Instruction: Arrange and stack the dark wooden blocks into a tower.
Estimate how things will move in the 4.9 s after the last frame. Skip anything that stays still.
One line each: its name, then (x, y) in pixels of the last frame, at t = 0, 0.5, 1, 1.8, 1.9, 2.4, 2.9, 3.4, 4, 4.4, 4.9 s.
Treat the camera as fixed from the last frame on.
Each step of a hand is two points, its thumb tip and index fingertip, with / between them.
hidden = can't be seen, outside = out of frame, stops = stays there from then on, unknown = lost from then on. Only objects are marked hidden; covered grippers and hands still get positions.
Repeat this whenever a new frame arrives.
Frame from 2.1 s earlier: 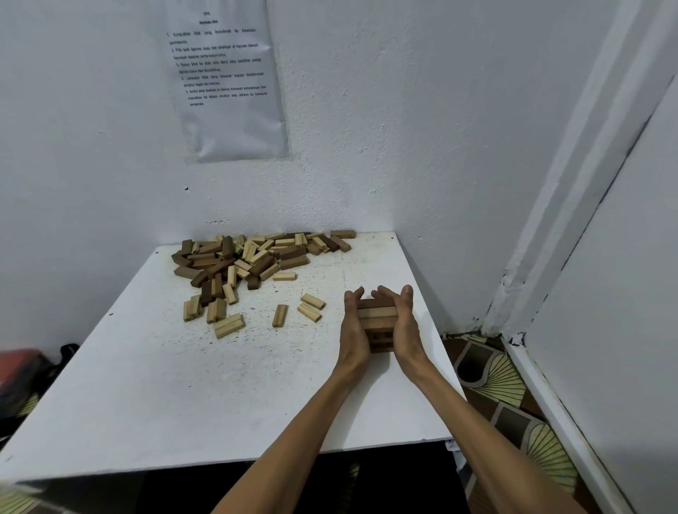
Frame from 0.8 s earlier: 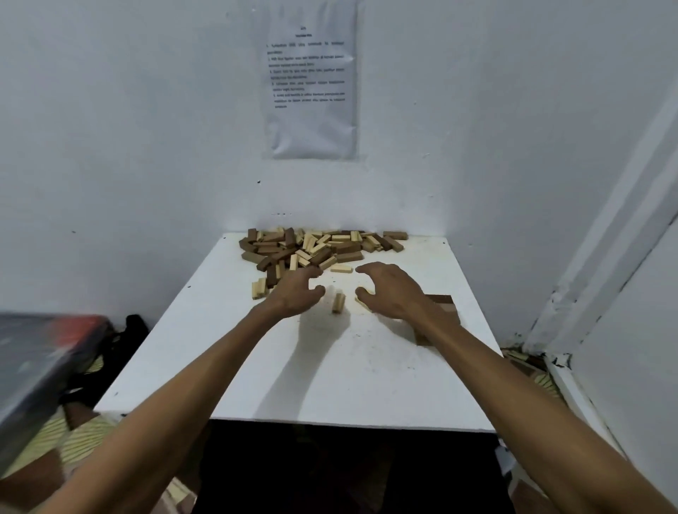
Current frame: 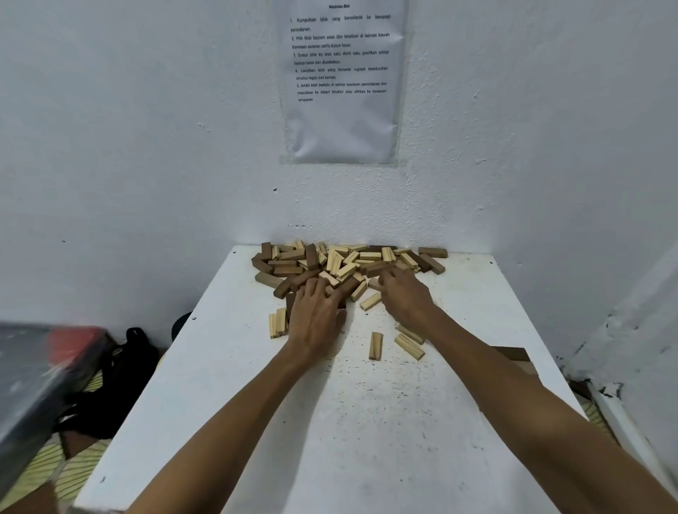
pair of dark brown wooden blocks: (345, 288) (347, 284) (353, 342) (351, 402) (351, 405) (352, 403) (356, 401) (422, 363) (506, 369) (511, 368) (511, 362)
medium brown wooden block: (376, 284) (384, 293) (378, 352) (376, 414) (376, 412) (375, 403) (377, 398) (446, 361) (529, 370) (536, 369) (535, 363)
left hand: (341, 310)/(346, 280) (339, 288)/(338, 285) (341, 360)/(341, 339) (318, 404)/(338, 392) (316, 403)/(338, 388) (350, 430)/(352, 364) (351, 418)/(357, 381) (426, 383)/(427, 345) (508, 385)/(511, 354) (514, 383)/(513, 351) (521, 385)/(502, 336)
right hand: (393, 292)/(386, 284) (396, 295)/(395, 289) (403, 366)/(391, 349) (370, 434)/(386, 381) (367, 434)/(380, 385) (362, 436)/(364, 372) (368, 422)/(361, 381) (437, 384)/(423, 342) (522, 385)/(511, 349) (529, 385)/(520, 349) (530, 384)/(517, 333)

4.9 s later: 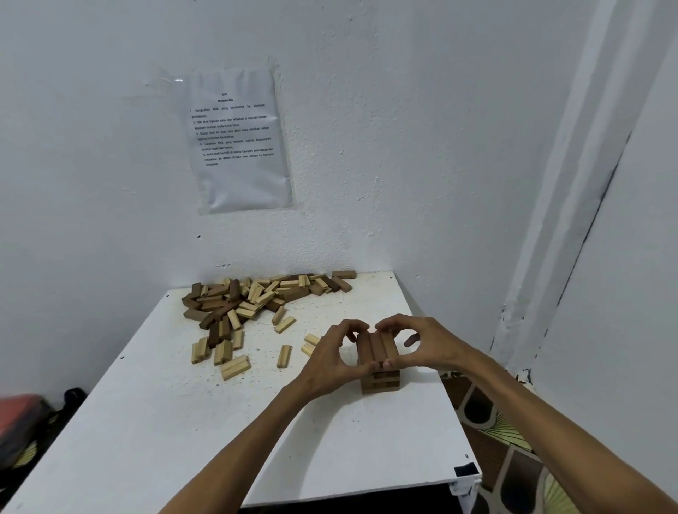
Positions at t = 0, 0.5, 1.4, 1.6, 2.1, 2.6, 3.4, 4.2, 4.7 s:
left hand: (376, 364)/(367, 329) (379, 373)/(363, 321) (374, 381)/(355, 333) (377, 380)/(357, 332) (381, 380)/(358, 331) (375, 374)/(360, 328) (378, 373)/(361, 325) (376, 373)/(360, 328) (337, 329)/(348, 326)
right hand: (385, 362)/(377, 325) (383, 368)/(376, 321) (384, 382)/(381, 328) (385, 383)/(382, 326) (383, 384)/(382, 326) (385, 370)/(383, 329) (384, 376)/(381, 327) (385, 378)/(380, 328) (412, 322)/(385, 324)

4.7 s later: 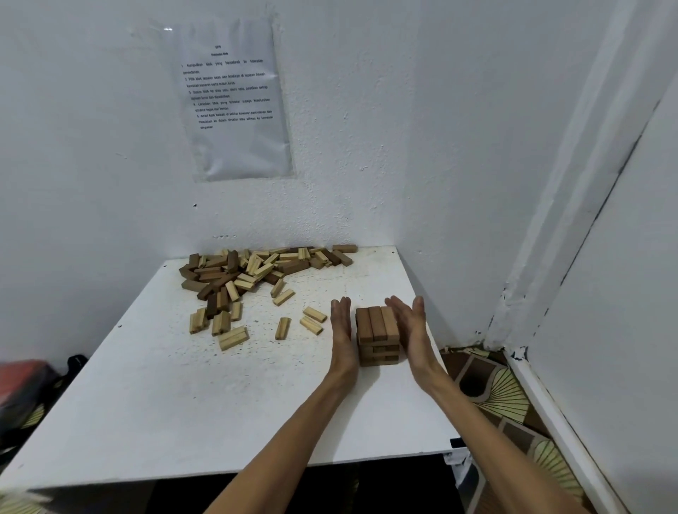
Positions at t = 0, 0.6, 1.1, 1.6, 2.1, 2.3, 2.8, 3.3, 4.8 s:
left hand: (337, 301)/(348, 299) (354, 296)/(365, 296) (353, 296)/(368, 296) (374, 327)/(363, 295) (374, 344)/(363, 304) (372, 342)/(363, 303) (371, 342)/(363, 303) (372, 351)/(359, 307) (344, 293)/(354, 292)
right hand: (415, 295)/(386, 298) (407, 297)/(375, 298) (408, 297)/(376, 297) (383, 340)/(386, 299) (383, 346)/(379, 301) (386, 343)/(384, 298) (385, 344)/(382, 302) (386, 358)/(382, 307) (413, 294)/(387, 297)

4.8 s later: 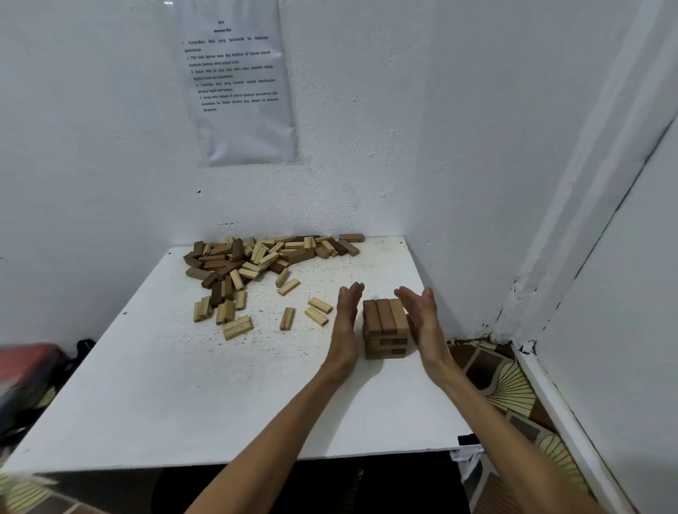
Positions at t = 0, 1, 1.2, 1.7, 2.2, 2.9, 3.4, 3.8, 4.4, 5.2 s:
left hand: (351, 284)/(361, 283) (353, 290)/(361, 288) (355, 290)/(354, 284) (362, 288)/(371, 280) (358, 290)/(376, 284) (345, 286)/(347, 279) (335, 259)/(340, 246) (334, 252)/(336, 250) (346, 254)/(335, 250) (337, 257)/(333, 252)
right hand: (423, 287)/(395, 289) (423, 287)/(388, 293) (425, 289)/(397, 284) (416, 286)/(383, 283) (414, 289)/(384, 283) (382, 268)/(378, 265) (353, 245)/(358, 243) (350, 244)/(349, 235) (355, 250)/(359, 239) (363, 242)/(362, 231)

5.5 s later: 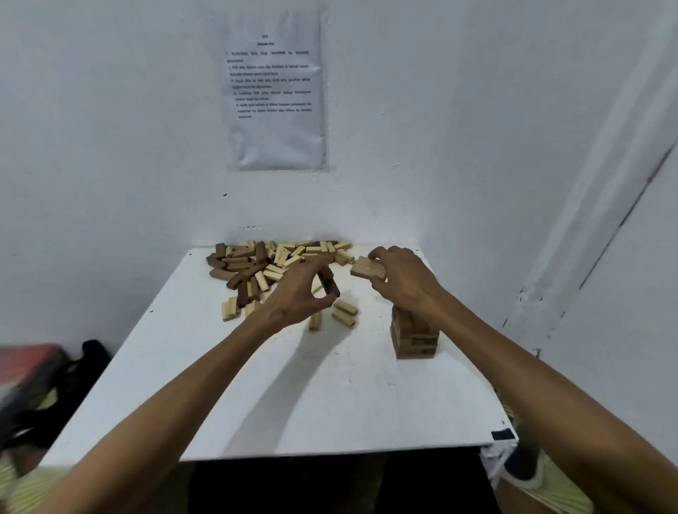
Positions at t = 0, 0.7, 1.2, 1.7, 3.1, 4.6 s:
dark brown wooden block: (328, 283) (302, 351) (312, 367) (321, 358) stops
pair of light brown wooden blocks: (369, 268) (326, 385) (330, 374) (326, 374) (319, 376) (319, 379)
left hand: (332, 296)/(333, 282) (292, 366)/(305, 350) (336, 390)/(305, 360) (323, 392)/(323, 350) (310, 394)/(304, 368) (306, 397)/(310, 367)
right hand: (375, 278)/(373, 259) (339, 389)/(328, 362) (353, 373)/(343, 342) (332, 384)/(332, 335) (333, 387)/(336, 370) (336, 390)/(329, 369)

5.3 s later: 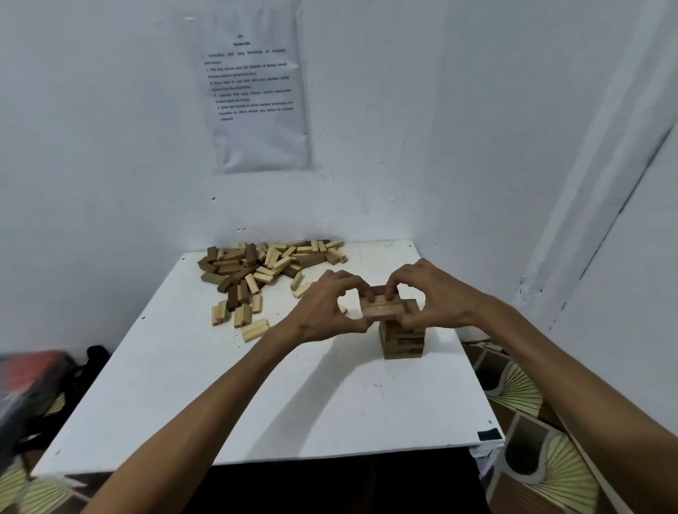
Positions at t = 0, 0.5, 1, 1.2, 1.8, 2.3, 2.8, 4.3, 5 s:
dark brown wooden block: (378, 291) (399, 296) stops
pair of light brown wooden blocks: (382, 307) (402, 312) stops
left hand: (371, 324)/(372, 301) (392, 327)/(391, 302) (391, 328)/(392, 304) (391, 329)/(392, 305) (394, 328)/(393, 305) (393, 329)/(393, 305) (394, 330)/(394, 306) (370, 288)/(371, 282) (374, 297)/(410, 294)
right hand: (403, 321)/(390, 299) (417, 328)/(410, 302) (419, 327)/(410, 303) (419, 327)/(410, 304) (421, 327)/(412, 305) (421, 329)/(412, 305) (421, 330)/(410, 304) (433, 282)/(412, 283) (439, 291)/(402, 294)

